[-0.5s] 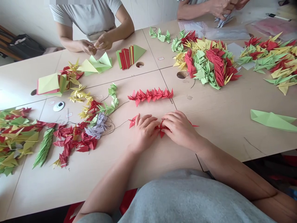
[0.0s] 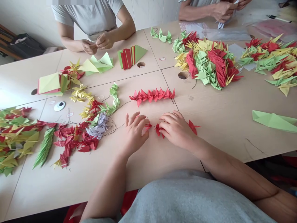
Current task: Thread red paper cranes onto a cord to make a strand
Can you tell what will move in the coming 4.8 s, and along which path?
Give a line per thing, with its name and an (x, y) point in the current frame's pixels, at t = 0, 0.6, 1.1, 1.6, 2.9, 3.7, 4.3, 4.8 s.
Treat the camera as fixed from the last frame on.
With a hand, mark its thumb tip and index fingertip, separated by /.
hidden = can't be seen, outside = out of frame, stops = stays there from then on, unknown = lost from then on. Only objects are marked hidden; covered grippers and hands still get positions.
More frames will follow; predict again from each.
strand of red paper cranes on a cord: (163, 129) (164, 129) (165, 129) (170, 128) stops
left hand: (145, 129)/(150, 124) (147, 128)/(151, 128) (152, 128)/(155, 130) (155, 129)/(158, 130) (156, 128)/(159, 130) stops

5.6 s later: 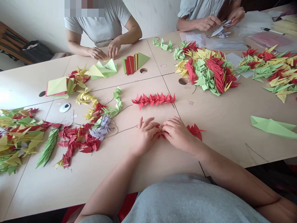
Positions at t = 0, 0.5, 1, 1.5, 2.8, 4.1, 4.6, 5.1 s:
left hand: (159, 131)/(161, 133) (157, 132)/(157, 128) (149, 132)/(151, 130) (151, 133)/(154, 128) (150, 131)/(154, 131) (146, 133)/(155, 128) (150, 134)/(157, 125) (152, 133)/(156, 121)

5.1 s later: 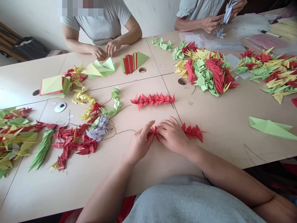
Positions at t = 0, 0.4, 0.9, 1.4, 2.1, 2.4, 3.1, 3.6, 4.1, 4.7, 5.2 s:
left hand: (151, 134)/(155, 122) (152, 134)/(157, 123) (152, 135)/(161, 123) (153, 133)/(161, 123) (152, 132)/(156, 131) (151, 134)/(157, 132) (154, 133)/(156, 136) (154, 134)/(156, 138) (155, 134)/(157, 136) (147, 135)/(148, 126) (149, 145)/(149, 126)
right hand: (160, 133)/(158, 136) (160, 132)/(157, 135) (161, 132)/(156, 134) (162, 133)/(156, 134) (160, 133)/(156, 135) (161, 133)/(156, 135) (161, 132)/(158, 136) (162, 133)/(158, 136) (162, 133)/(158, 135) (212, 139)/(216, 126) (208, 137)/(216, 124)

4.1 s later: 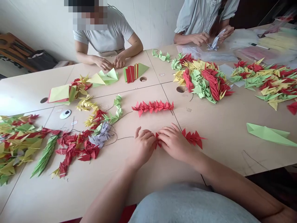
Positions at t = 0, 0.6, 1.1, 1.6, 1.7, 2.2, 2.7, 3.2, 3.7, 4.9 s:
strand of red paper cranes on a cord: (178, 138) (172, 139) (172, 138) (171, 139) (171, 138) (173, 138) stops
left hand: (156, 140)/(157, 142) (148, 141)/(148, 132) (150, 151)/(149, 132) (146, 146)/(148, 141) (146, 145)/(148, 141) (148, 144)/(151, 142) (146, 140)/(147, 141) (141, 140)/(145, 138) (139, 139)/(144, 136) (140, 141)/(146, 142)
right hand: (162, 139)/(158, 141) (211, 146)/(215, 132) (206, 143)/(213, 130) (151, 141)/(150, 143) (152, 141)/(152, 144) (153, 139)/(154, 144) stops

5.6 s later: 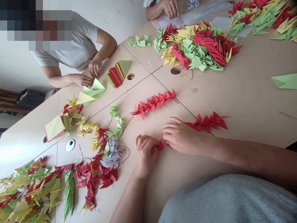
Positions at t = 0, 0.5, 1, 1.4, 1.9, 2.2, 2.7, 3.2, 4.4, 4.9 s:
strand of red paper cranes on a cord: (190, 129) (191, 130) (190, 129) (190, 129) (192, 129) (192, 129) (192, 130) (188, 135) (191, 130) (189, 130)
left hand: (154, 146)/(159, 147) (157, 148)/(162, 144) (154, 145)/(158, 145) (159, 145)/(162, 145) (164, 144)/(166, 144) (164, 144)/(166, 143) (164, 143)/(167, 144) (164, 145)/(161, 139) (140, 139)/(144, 135) (142, 139)/(145, 135)
right hand: (169, 138)/(169, 143) (169, 138)/(169, 143) (168, 137)/(168, 143) (168, 138)/(168, 144) (168, 139)/(168, 145) (168, 138)/(169, 144) (169, 138)/(169, 145) (200, 126)/(191, 123) (235, 122)/(220, 115) (228, 127)/(215, 120)

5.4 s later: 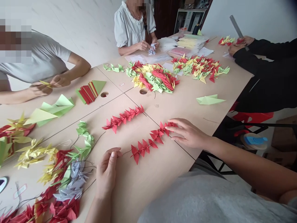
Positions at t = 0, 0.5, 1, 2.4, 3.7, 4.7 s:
left hand: (114, 152)/(119, 150) (116, 153)/(120, 150) (116, 153)/(121, 151) (119, 153)/(122, 151) (120, 152)/(123, 151) (121, 151)/(123, 151)
right hand: (173, 136)/(165, 129) (167, 136)/(162, 129) (165, 137)/(161, 129) (161, 137)/(160, 132) (161, 136)/(156, 132) (183, 127)/(178, 119)

